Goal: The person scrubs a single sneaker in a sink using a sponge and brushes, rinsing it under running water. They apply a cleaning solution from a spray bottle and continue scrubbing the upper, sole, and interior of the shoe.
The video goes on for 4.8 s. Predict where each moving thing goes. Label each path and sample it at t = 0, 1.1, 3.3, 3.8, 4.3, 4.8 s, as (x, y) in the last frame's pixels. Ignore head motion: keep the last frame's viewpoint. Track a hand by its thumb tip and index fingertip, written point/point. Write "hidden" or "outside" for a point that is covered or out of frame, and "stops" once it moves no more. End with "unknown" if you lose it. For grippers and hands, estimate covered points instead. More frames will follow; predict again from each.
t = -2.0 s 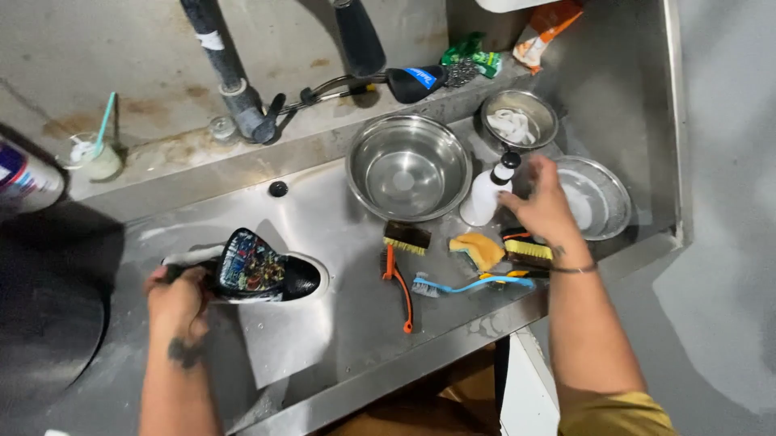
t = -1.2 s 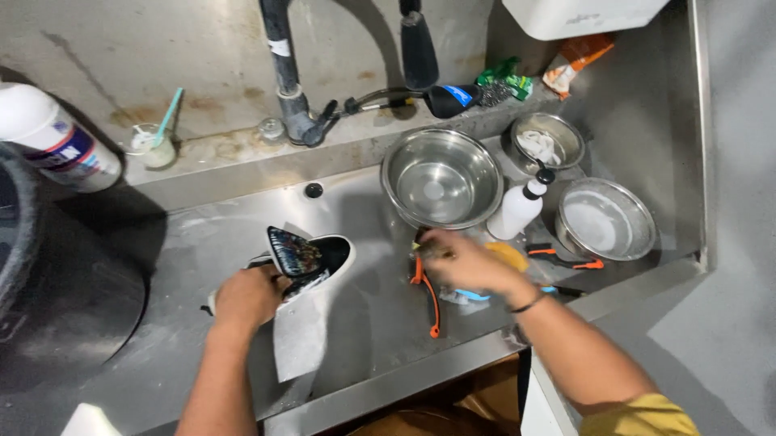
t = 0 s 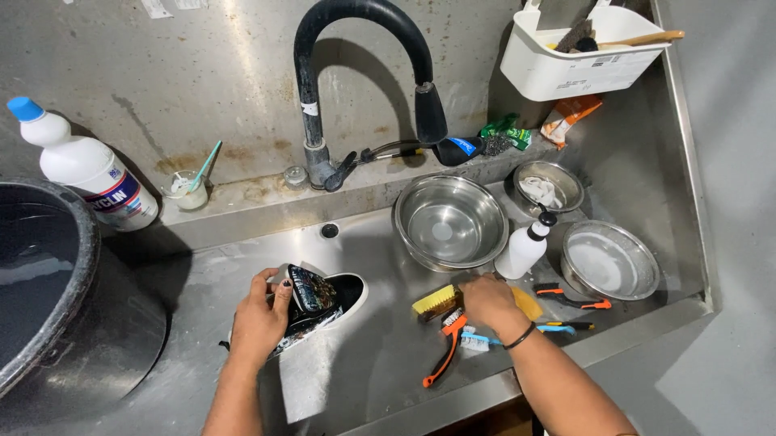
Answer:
wooden scrub brush with yellow bristles: (436, 303) (425, 306) (427, 242) (437, 229) (328, 172) (348, 273)
right hand: (479, 302)/(466, 299) (423, 310)/(429, 296) (423, 265)/(428, 236) (424, 233)/(437, 217) (329, 182)/(334, 158) (328, 278)/(336, 261)

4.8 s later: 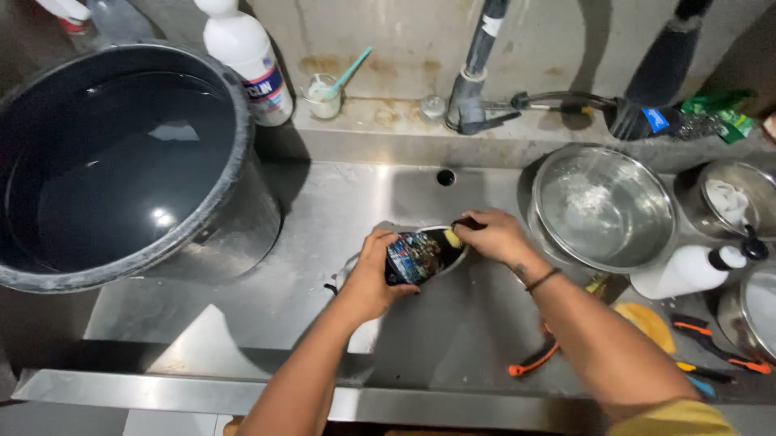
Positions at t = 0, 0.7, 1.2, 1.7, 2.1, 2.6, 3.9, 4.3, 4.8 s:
black sneaker with patterned tongue: (406, 260) (400, 258) (407, 257) (396, 262) (409, 254) (401, 255) (415, 264) (398, 272) (393, 270)
wooden scrub brush with yellow bristles: (462, 230) (443, 235) (461, 243) (400, 253) (569, 182) (424, 234) (465, 242) (486, 231) (429, 248)
left hand: (413, 285)/(394, 234) (417, 287)/(393, 240) (420, 281)/(392, 236) (420, 279)/(384, 228) (421, 269)/(392, 223) (410, 265)/(387, 223) (420, 294)/(400, 235) (413, 300)/(381, 242) (412, 303)/(383, 252)
right hand: (438, 229)/(448, 212) (433, 262)/(446, 228) (435, 254)/(447, 231) (399, 240)/(404, 224) (548, 185)/(571, 174) (415, 230)/(425, 214) (445, 244)/(458, 226) (481, 244)/(489, 225) (434, 243)/(433, 231)

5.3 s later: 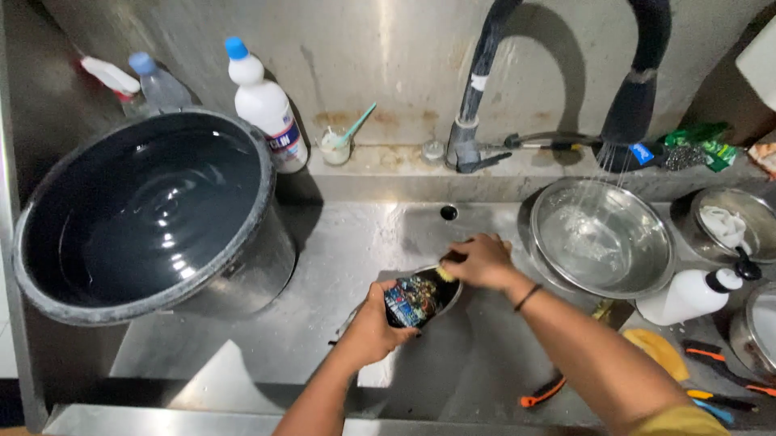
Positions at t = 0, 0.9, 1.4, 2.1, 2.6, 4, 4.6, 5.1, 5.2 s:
black sneaker with patterned tongue: (407, 303) (406, 296) (405, 292) (401, 288) (393, 295) (392, 315) (394, 309) (394, 310) (391, 316)
wooden scrub brush with yellow bristles: (451, 265) (472, 270) (495, 225) (478, 234) (500, 234) (420, 258) (484, 239) (449, 258) (424, 277)
left hand: (416, 326)/(393, 282) (416, 322)/(389, 276) (413, 315)/(386, 265) (407, 308)/(382, 258) (443, 282)/(442, 242) (418, 316)/(390, 259) (417, 311)/(406, 265) (414, 271)/(402, 263) (415, 270)/(405, 269)
right hand: (435, 261)/(441, 245) (456, 280)/(466, 257) (489, 227)/(493, 212) (469, 250)/(486, 228) (498, 244)/(504, 219) (402, 268)/(409, 251) (475, 249)/(491, 228) (443, 278)/(448, 256) (417, 292)/(419, 270)

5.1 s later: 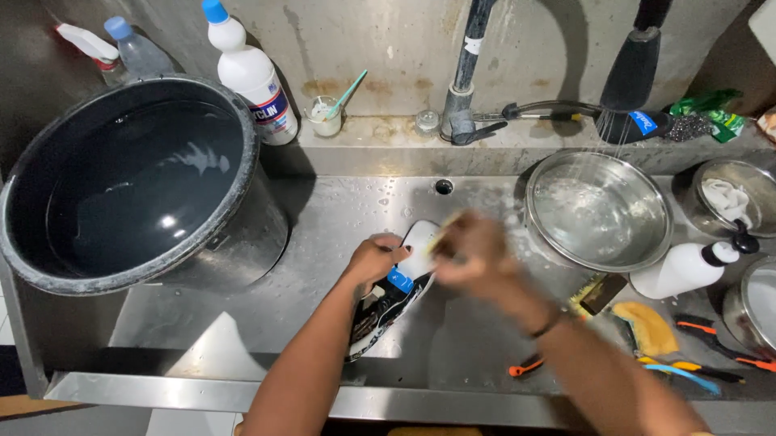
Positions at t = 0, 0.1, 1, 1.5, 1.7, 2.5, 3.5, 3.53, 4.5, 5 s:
black sneaker with patterned tongue: (390, 291) (387, 296) (392, 292) (398, 291) (400, 294) (392, 293) (391, 294) (389, 297) (391, 293) (386, 309)
wooden scrub brush with yellow bristles: (445, 239) (419, 257) (427, 262) (453, 237) (457, 245) (421, 261) (426, 260) (428, 267) (424, 241) (405, 265)
left hand: (409, 251)/(398, 244) (411, 251)/(402, 250) (413, 251)/(402, 251) (411, 249)/(402, 252) (410, 249)/(401, 252) (410, 247)/(405, 257) (408, 243)/(414, 229) (407, 244)/(413, 229) (399, 244)/(413, 232) (400, 248)/(413, 236)
right hand: (439, 258)/(444, 236) (413, 272)/(415, 251) (415, 276)/(423, 254) (442, 250)/(455, 232) (439, 249)/(450, 234) (417, 269)/(422, 246) (422, 263)/(431, 245) (420, 270)/(428, 253) (414, 256)/(418, 237) (394, 264)/(390, 239)

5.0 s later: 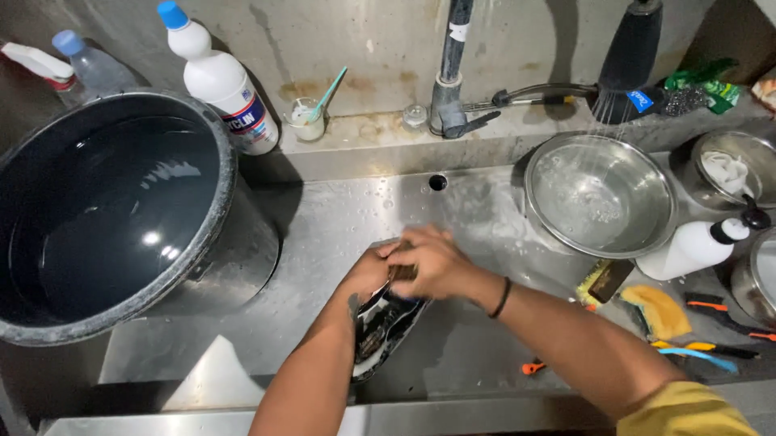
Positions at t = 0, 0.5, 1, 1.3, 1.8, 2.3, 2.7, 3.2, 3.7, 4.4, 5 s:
black sneaker with patterned tongue: (388, 315) (409, 306) (411, 311) (414, 305) (414, 312) (409, 305) (411, 308) (406, 309) (409, 309) (406, 313) (410, 308)
wooden scrub brush with yellow bristles: (403, 269) (577, 201) (433, 238) (449, 229) (471, 243) (558, 196) (468, 243) (468, 259) (519, 220) (473, 249) (499, 246)
left hand: (396, 251)/(408, 236) (429, 284)/(427, 242) (425, 289)/(399, 226) (431, 290)/(429, 247) (427, 285)/(429, 250) (430, 303)/(434, 246) (425, 310)/(428, 250) (425, 310)/(427, 251) (428, 310)/(429, 251) (425, 315)/(423, 256) (412, 313)/(418, 261)
right hand: (391, 269)/(384, 243) (556, 204)/(577, 193) (424, 249)/(425, 230) (437, 239)/(449, 221) (455, 239)/(466, 226) (538, 206)/(551, 193) (454, 260)/(464, 242) (453, 267)/(462, 252) (519, 233)/(528, 207) (460, 256)/(469, 245) (484, 267)/(491, 243)

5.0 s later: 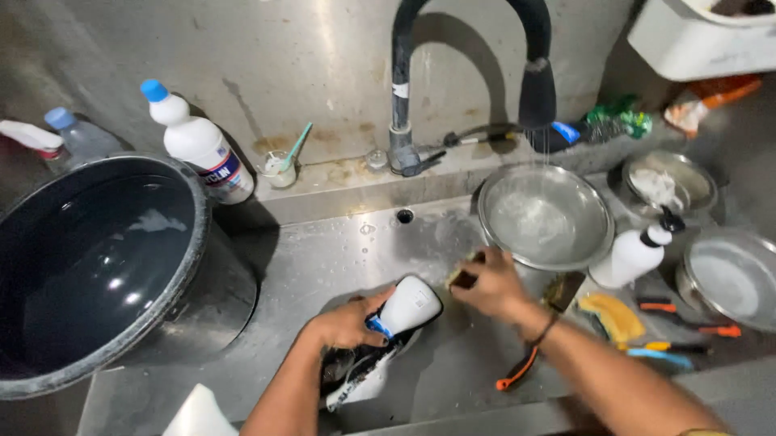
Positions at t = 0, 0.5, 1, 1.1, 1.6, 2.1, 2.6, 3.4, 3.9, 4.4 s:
black sneaker with patterned tongue: (382, 339) (346, 325) (338, 324) (349, 328) (342, 314) (341, 313) (338, 313) (337, 315) (341, 313) (341, 308)
wooden scrub brush with yellow bristles: (463, 275) (468, 238) (406, 317) (441, 273) (484, 225) (421, 280) (418, 283) (437, 314) (425, 322) (498, 207)
left hand: (383, 343)/(389, 293) (382, 342)/(393, 296) (381, 346)/(395, 302) (377, 344)/(396, 304) (412, 336)/(406, 284) (403, 344)/(402, 290) (401, 348)/(397, 296) (401, 349)/(397, 288) (411, 330)/(400, 272) (415, 319)/(389, 254)
right hand: (451, 296)/(456, 273) (451, 267)/(463, 243) (404, 336)/(401, 309) (426, 291)/(431, 270) (478, 261)/(483, 226) (428, 319)/(418, 266) (417, 339)/(407, 285) (448, 347)/(431, 297) (420, 331)/(420, 289) (483, 228)/(501, 205)

